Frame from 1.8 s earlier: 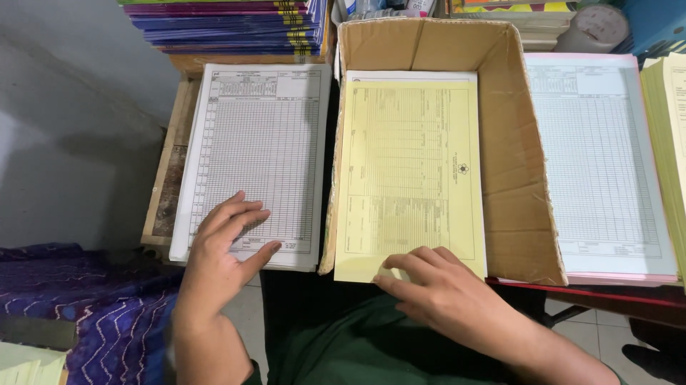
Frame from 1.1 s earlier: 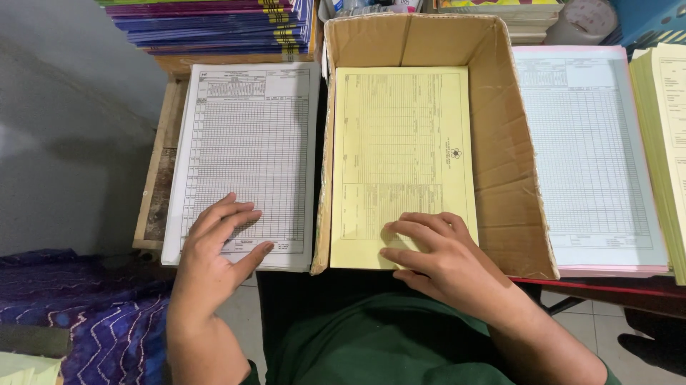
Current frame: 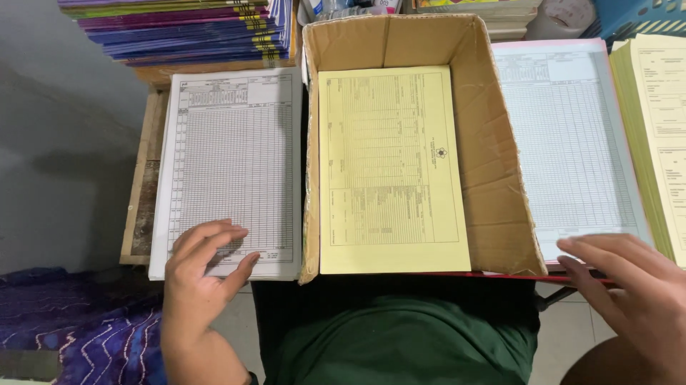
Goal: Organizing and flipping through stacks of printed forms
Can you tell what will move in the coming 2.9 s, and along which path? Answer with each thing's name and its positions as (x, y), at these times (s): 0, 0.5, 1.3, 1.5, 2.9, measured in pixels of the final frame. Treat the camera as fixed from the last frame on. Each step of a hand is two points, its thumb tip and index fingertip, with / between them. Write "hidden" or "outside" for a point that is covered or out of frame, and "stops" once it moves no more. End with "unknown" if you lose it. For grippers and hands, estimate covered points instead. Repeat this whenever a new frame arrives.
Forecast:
light blue grid form: (568, 150) (570, 150) (605, 192) (598, 147) hidden
white grid form: (232, 172) (232, 172) (234, 167) (231, 170) (380, 149)
left hand: (257, 252)/(245, 235) (259, 284)/(257, 254) (244, 262)/(240, 248) (249, 261)/(250, 249) (410, 272)/(424, 257)
right hand: (566, 272)/(561, 244) (592, 260)/(582, 242) (664, 239)/(653, 221) (645, 255)/(645, 249) (415, 298)/(417, 302)

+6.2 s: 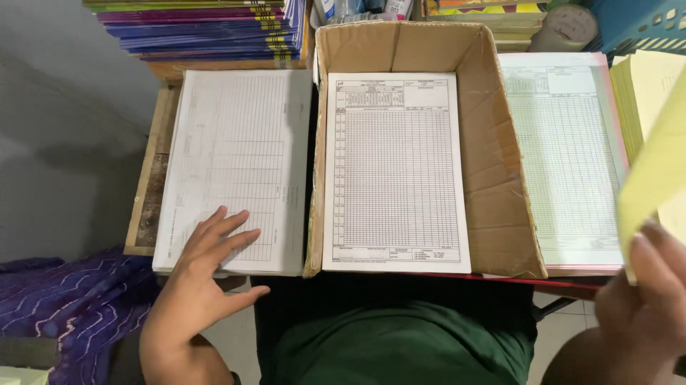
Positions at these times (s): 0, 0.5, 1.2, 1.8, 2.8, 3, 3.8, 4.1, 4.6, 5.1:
yellow four-panel form: hidden (427, 176) (396, 173) (388, 172) (388, 172) (388, 172) (388, 172) (388, 172) hidden hidden
light blue grid form: (564, 160) (564, 160) (564, 160) (564, 160) (559, 163) (563, 163) (527, 173) (447, 145) (390, 179) (385, 177)
white lined table form: (236, 170) (236, 170) (236, 170) (236, 170) (236, 170) (229, 168) (234, 168) (235, 166) (230, 167) (207, 148)
left hand: (265, 290)/(260, 233) (267, 287)/(261, 232) (261, 288)/(255, 236) (259, 281)/(255, 234) (236, 280)/(244, 259) (223, 270)/(235, 251) (227, 271)/(227, 245) (223, 257)/(217, 243) (208, 249)/(187, 244) (324, 286)/(317, 299)

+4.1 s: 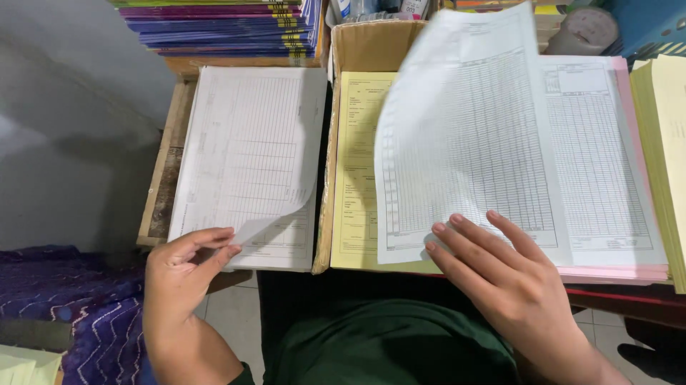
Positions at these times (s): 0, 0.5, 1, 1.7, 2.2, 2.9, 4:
light blue grid form: (472, 144) (409, 178) (405, 175) (405, 175) hidden hidden hidden
white lined table form: (253, 160) (248, 162) (231, 142) (410, 193) (414, 178) (409, 172) (409, 177)
left hand: (237, 250)/(231, 236) (223, 242)/(203, 236) (340, 283)/(332, 295) (416, 264)/(437, 264) (431, 284)/(446, 279) (414, 281)/(434, 239) (364, 300)/(347, 236)
right hand: (450, 264)/(431, 247) (413, 291)/(384, 269) (407, 302)/(398, 277) (506, 368)/(491, 356) (596, 327)/(589, 316) (591, 292)/(591, 285) (529, 285)/(543, 235)

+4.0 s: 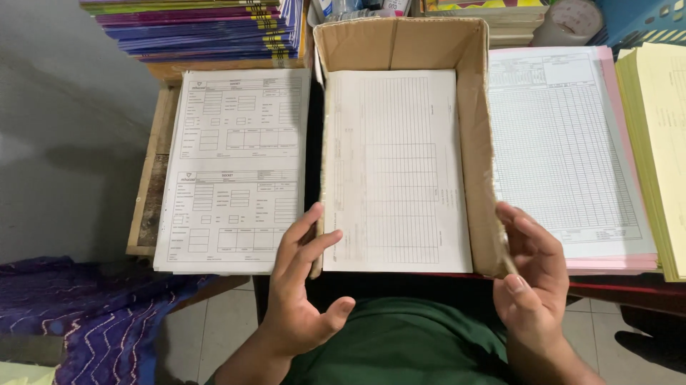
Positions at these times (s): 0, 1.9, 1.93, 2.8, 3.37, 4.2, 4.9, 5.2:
yellow lined table form: (667, 134) (679, 106) (680, 103) (409, 173) (393, 176) (394, 169) stops
left hand: (350, 296)/(333, 233) (265, 269)/(254, 248) (258, 264)/(247, 243) (261, 260)/(250, 226) (264, 259)/(252, 225) (261, 251)/(250, 222) (365, 272)/(334, 243) (406, 269)/(405, 278)
right hand: (515, 275)/(527, 225) outside/(680, 286) outside/(680, 286) (412, 293)/(388, 273) (372, 294)/(358, 278) (553, 337)/(543, 329) (564, 250)/(557, 202) (578, 258)/(570, 241)

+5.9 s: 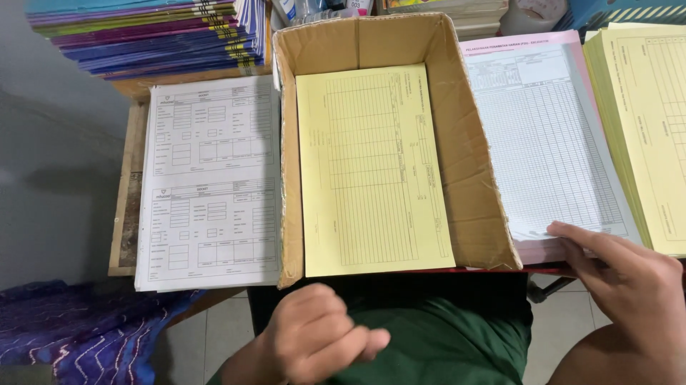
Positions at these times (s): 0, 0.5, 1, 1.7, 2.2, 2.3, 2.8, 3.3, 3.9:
light blue grid form: (544, 143) (547, 152) (476, 142) (365, 169) (363, 164) (365, 163) (366, 166) (370, 170) (361, 165)
left hand: (383, 340)/(356, 335) (243, 247)/(229, 240) (255, 242)/(238, 218) (255, 241)/(235, 218) (250, 240)/(235, 228) (251, 240)/(236, 228) (247, 242)/(237, 234) (239, 291)/(224, 265) (175, 267)/(166, 260)
right hand: (568, 243)/(556, 228) (594, 228)/(581, 199) (500, 236)/(474, 240) (382, 265)/(354, 248) (395, 247)/(373, 235) (399, 244)/(375, 235) (385, 254)/(365, 243) (368, 280)/(356, 244) (362, 275)/(351, 241)

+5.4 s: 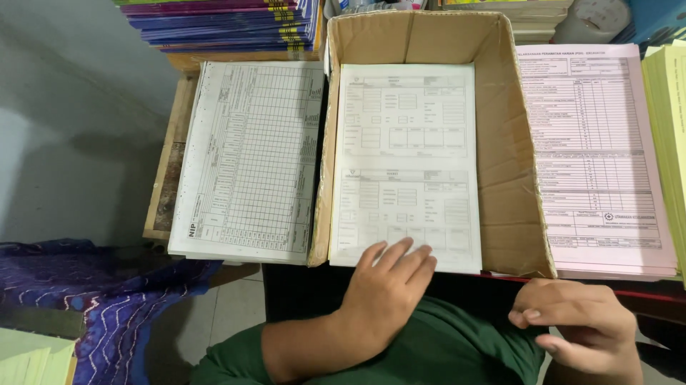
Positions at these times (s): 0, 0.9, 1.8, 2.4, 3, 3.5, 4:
left hand: (420, 273)/(433, 259) (341, 287)/(299, 213) (404, 274)/(425, 232) (374, 318)/(386, 288) outside outside outside
right hand: (539, 339)/(527, 318) (547, 283)/(554, 215) (569, 285)/(609, 264) (384, 365)/(374, 343) (317, 312)/(314, 312) (321, 310)/(316, 312) (322, 308)/(313, 311)

